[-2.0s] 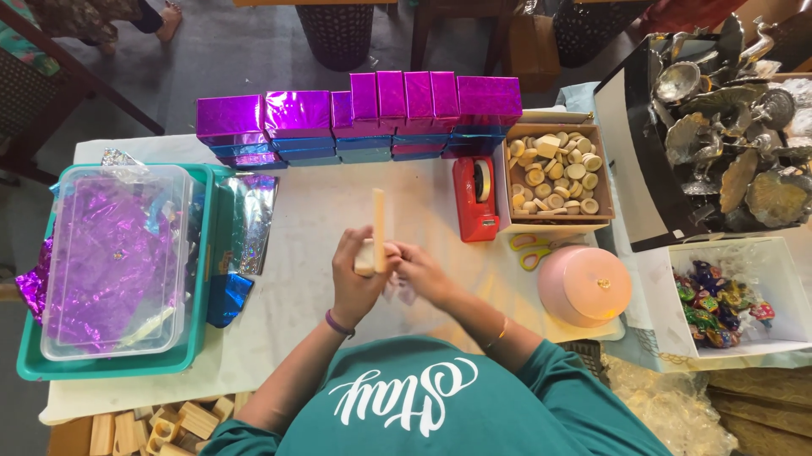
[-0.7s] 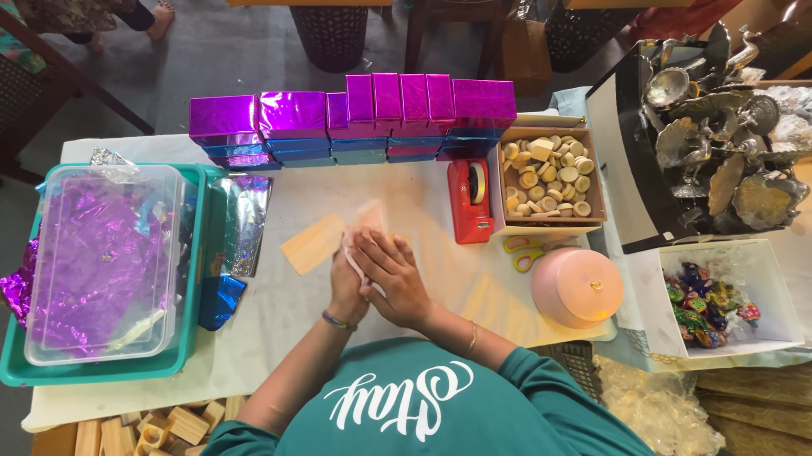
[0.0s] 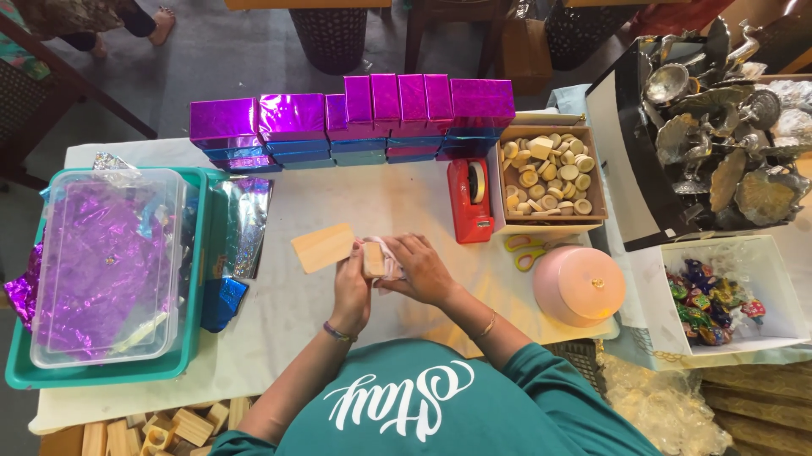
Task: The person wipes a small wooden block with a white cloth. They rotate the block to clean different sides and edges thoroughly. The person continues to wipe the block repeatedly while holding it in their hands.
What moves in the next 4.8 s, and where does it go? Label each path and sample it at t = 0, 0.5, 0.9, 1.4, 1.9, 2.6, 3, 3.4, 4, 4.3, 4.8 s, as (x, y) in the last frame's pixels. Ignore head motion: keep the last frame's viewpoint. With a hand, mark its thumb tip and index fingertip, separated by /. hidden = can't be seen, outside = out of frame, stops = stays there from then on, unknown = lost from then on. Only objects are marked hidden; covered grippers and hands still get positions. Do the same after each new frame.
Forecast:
white cloth: (390, 260) (398, 261) (396, 267) (408, 241) (373, 246) (379, 259) (362, 249) (369, 267) (372, 267) (383, 254) (367, 264)
left hand: (353, 246)/(362, 243) (353, 246)/(364, 245) (362, 251)/(372, 250) (360, 252)/(364, 246) (353, 243)/(365, 243) (340, 243)/(354, 247) (341, 240)/(365, 236) (338, 246)/(355, 246) (343, 242)/(359, 242) (337, 239)/(352, 237) (345, 243)/(360, 247)
right hand: (378, 287)/(382, 238) (386, 290)/(390, 241) (383, 292)/(389, 246) (412, 241)/(421, 216) (380, 273)/(381, 234) (376, 262)/(371, 234) (365, 268)/(360, 236) (372, 296)/(366, 243) (370, 291)/(373, 243) (375, 286)/(380, 238) (368, 291)/(369, 243)

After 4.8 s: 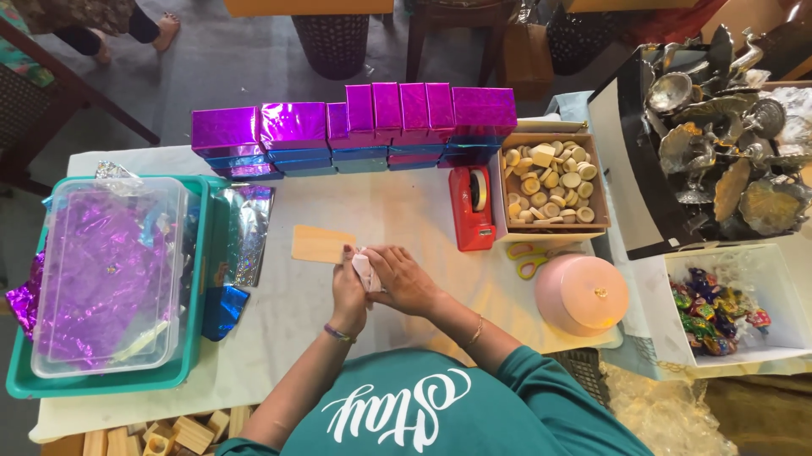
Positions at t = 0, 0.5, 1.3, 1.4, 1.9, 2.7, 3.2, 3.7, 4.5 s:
small wooden block with swivel lid: (346, 256) (353, 260) (357, 254) (358, 253) (357, 240) (365, 262) (378, 259) (383, 256) (352, 240)
white cloth: (367, 271) (374, 274) (378, 268) (384, 264) (402, 258) (370, 279) (387, 291) (388, 299) (388, 273)
left hand: (345, 250)/(360, 254) (350, 249)/(365, 252) (352, 241)/(374, 248) (350, 241)/(369, 248) (349, 240)/(347, 236) (371, 245)/(380, 243) (391, 261)/(380, 240) (390, 259)/(378, 240) (345, 228)/(354, 216)
right hand: (368, 298)/(369, 250) (372, 300)/(373, 251) (376, 295)/(378, 246) (380, 293)/(383, 243) (388, 274)/(398, 247) (380, 279)/(371, 271) (380, 273)/(377, 256) (378, 268)/(374, 266) (393, 261)/(387, 265)

